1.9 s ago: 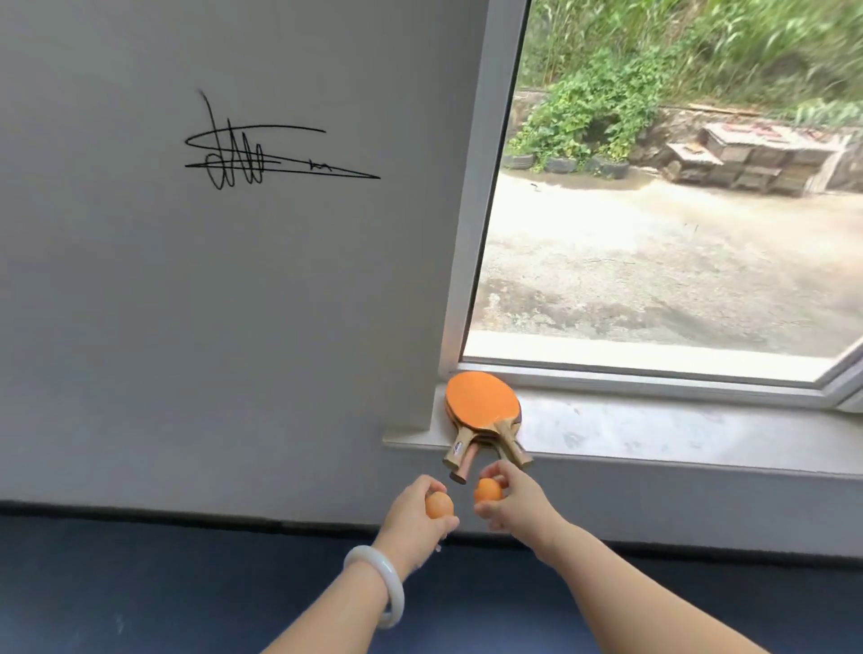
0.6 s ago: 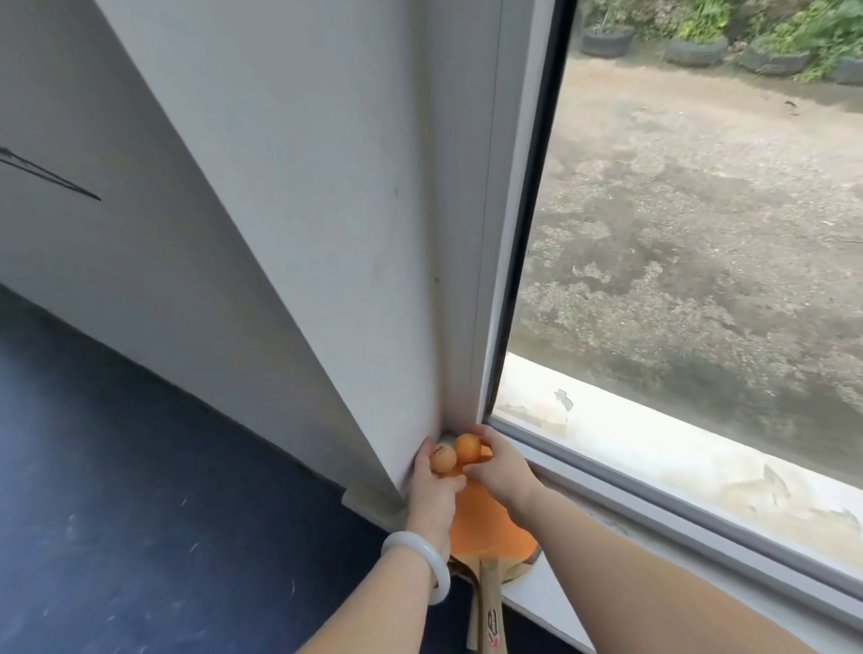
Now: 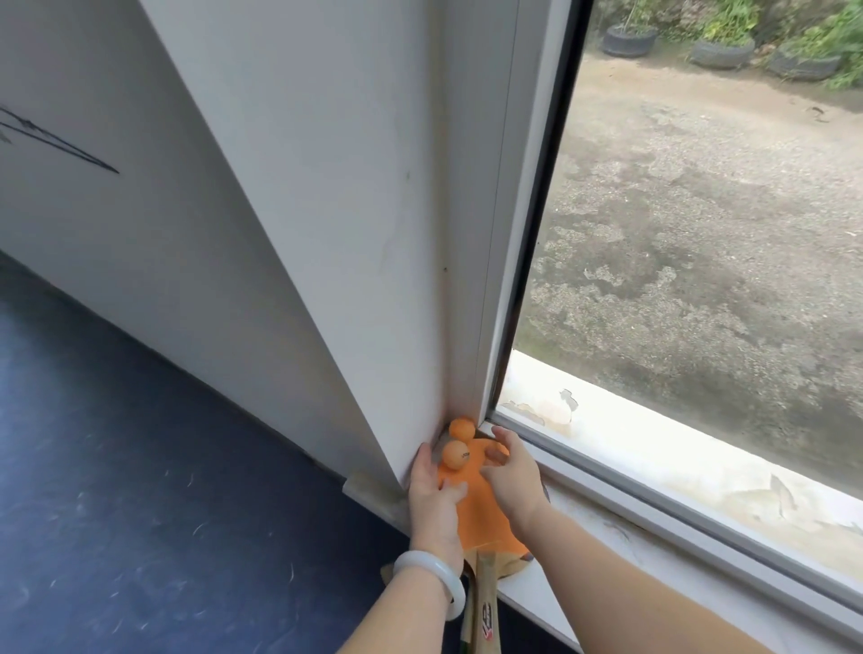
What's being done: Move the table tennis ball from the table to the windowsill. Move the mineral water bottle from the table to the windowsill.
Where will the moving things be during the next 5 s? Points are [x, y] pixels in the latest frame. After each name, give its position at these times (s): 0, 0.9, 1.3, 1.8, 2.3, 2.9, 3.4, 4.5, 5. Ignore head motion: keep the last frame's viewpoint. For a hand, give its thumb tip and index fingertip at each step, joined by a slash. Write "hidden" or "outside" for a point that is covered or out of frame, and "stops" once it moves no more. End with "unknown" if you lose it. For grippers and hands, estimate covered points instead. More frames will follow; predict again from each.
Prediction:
pale orange table tennis ball: [456, 454] [450, 432] [450, 432] [450, 432] [450, 432] hidden hidden hidden hidden
left hand: [460, 488]/[425, 443] [458, 484]/[430, 441] [457, 484]/[428, 442] [451, 509]/[426, 463] [279, 643]/[267, 583] outside outside unknown
right hand: [489, 472]/[492, 429] [481, 477]/[482, 434] [480, 478]/[484, 435] [458, 496]/[463, 454] [336, 618]/[353, 583] outside outside unknown

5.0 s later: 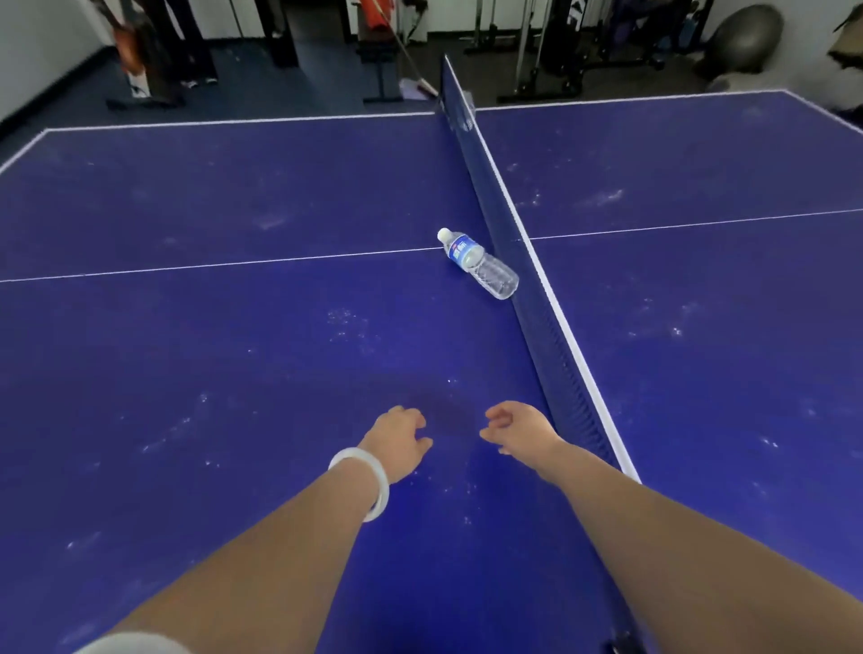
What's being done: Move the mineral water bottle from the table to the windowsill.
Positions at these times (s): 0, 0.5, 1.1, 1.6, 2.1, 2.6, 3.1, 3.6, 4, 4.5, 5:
clear water bottle with blue label: [479, 264] [479, 264] [473, 256] [469, 327] [509, 434] [582, 650] outside hidden hidden hidden hidden
left hand: [428, 435]/[422, 420] [454, 372]/[409, 331] [455, 368]/[407, 329] [455, 370]/[409, 331] [459, 528]/[441, 449] [446, 600]/[441, 485] outside unknown
right hand: [481, 432]/[487, 419] [477, 313]/[494, 286] [469, 284]/[495, 254] [477, 354]/[494, 329] [501, 471]/[535, 449] outside outside unknown

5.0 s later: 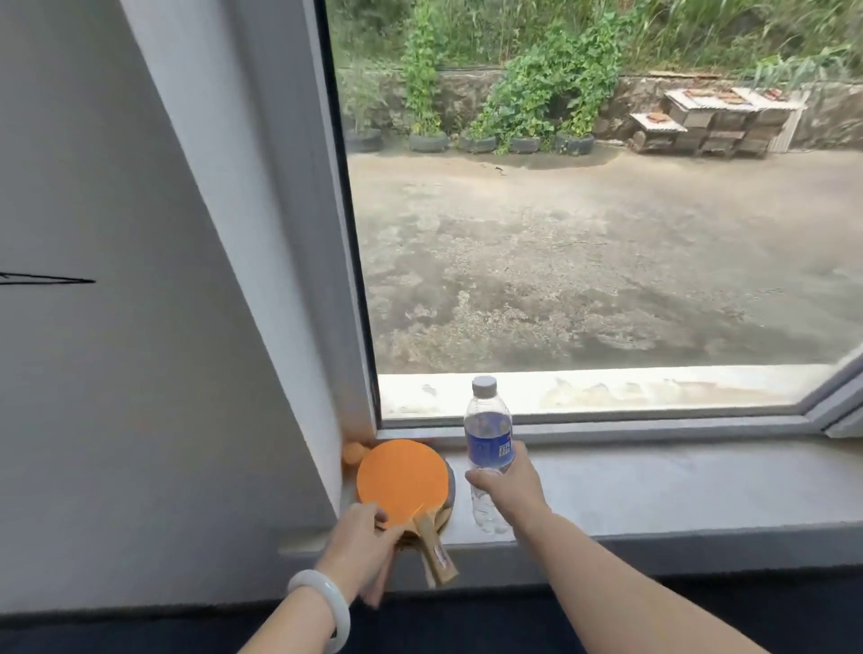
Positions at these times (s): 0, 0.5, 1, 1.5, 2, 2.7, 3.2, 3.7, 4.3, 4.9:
clear water bottle with blue label: [489, 453] [484, 418] [471, 425] [476, 431] [474, 433] [474, 433] hidden hidden hidden hidden
left hand: [398, 521]/[389, 517] [414, 468]/[402, 463] [418, 485]/[404, 478] [422, 485]/[408, 478] [443, 489]/[427, 483] [618, 599]/[601, 568] outside unknown
right hand: [467, 477]/[488, 454] [462, 445]/[477, 424] [451, 448]/[466, 427] [457, 459]/[472, 436] [493, 486]/[511, 450] outside outside unknown

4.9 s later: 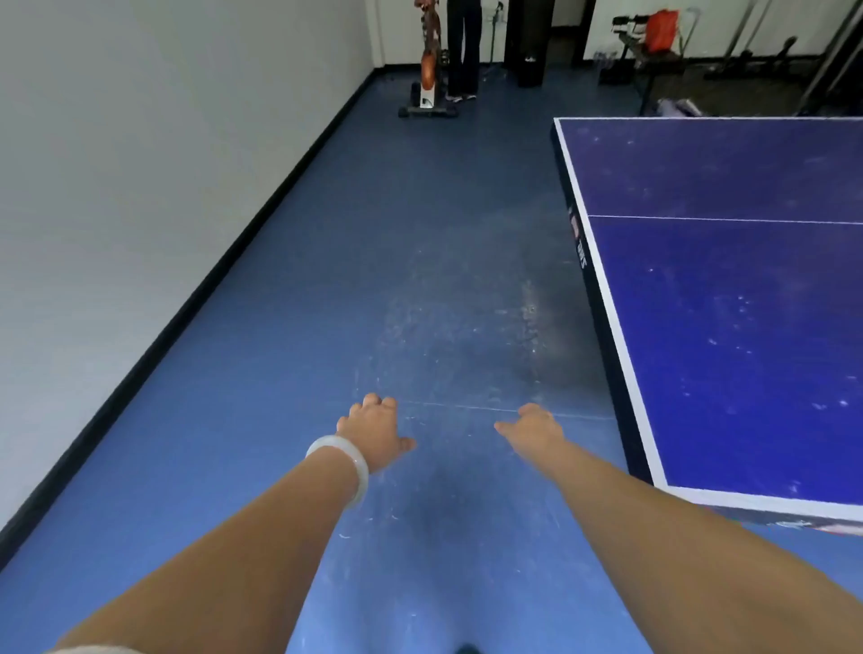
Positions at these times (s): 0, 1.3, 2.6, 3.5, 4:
left hand: [414, 436]/[390, 405] [527, 162]/[529, 153] [606, 55]/[612, 52] [681, 44]/[686, 47] [766, 28]/[773, 29]
right hand: [498, 421]/[524, 412] [588, 193]/[608, 200] [634, 73]/[649, 80] [693, 63]/[703, 69] [777, 43]/[788, 47]

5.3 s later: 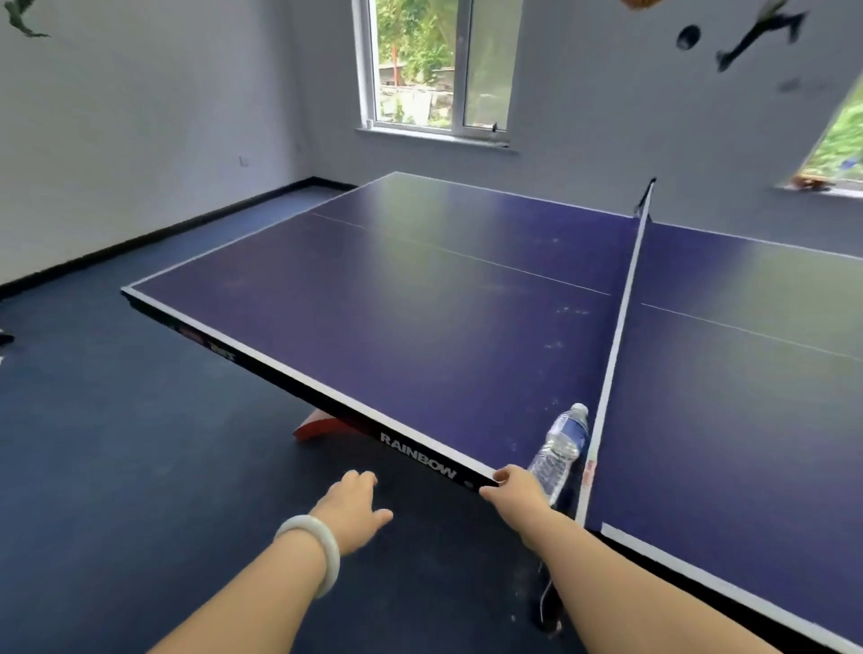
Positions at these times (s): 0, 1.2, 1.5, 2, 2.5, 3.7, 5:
clear water bottle with blue label: [558, 452] [542, 434] [538, 436] [541, 429] [614, 479] hidden hidden
left hand: [390, 506]/[375, 476] [485, 426]/[458, 391] [482, 440]/[457, 392] [471, 431]/[457, 409] [555, 455]/[551, 450] unknown
right hand: [481, 490]/[493, 480] [524, 424]/[558, 423] [523, 428]/[550, 423] [517, 417]/[551, 414] [576, 464]/[628, 464] unknown

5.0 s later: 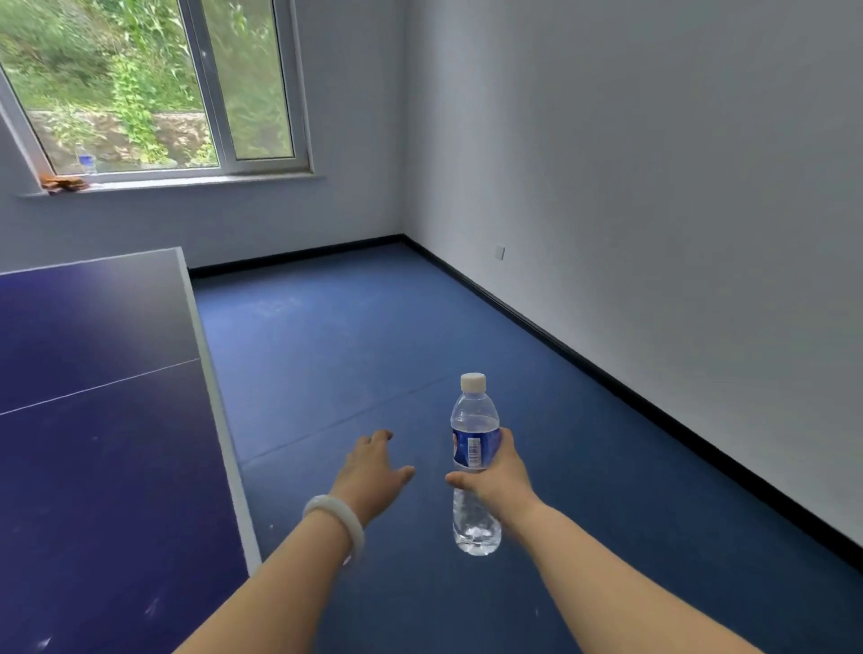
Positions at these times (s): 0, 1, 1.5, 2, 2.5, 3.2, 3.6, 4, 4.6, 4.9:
clear water bottle with blue label: [475, 463] [396, 250] [328, 217] [293, 189] [235, 174] [179, 158] [142, 153] [114, 149] [103, 160] [101, 163]
left hand: [410, 469]/[385, 435] [368, 268]/[347, 263] [302, 229]/[285, 226] [271, 197]/[255, 196] [214, 179]/[199, 179] [158, 160]/[146, 161] [124, 158]/[112, 160] [89, 152]/[78, 155] [73, 155]/[64, 158] [76, 160]/[68, 162]
right hand: [447, 477]/[475, 441] [385, 257]/[392, 242] [319, 223]/[326, 213] [286, 194]/[291, 187] [230, 179]/[233, 172] [175, 161]/[178, 157] [138, 156]/[139, 153] [110, 152]/[114, 148] [102, 164]/[102, 160] [99, 167]/[99, 162]

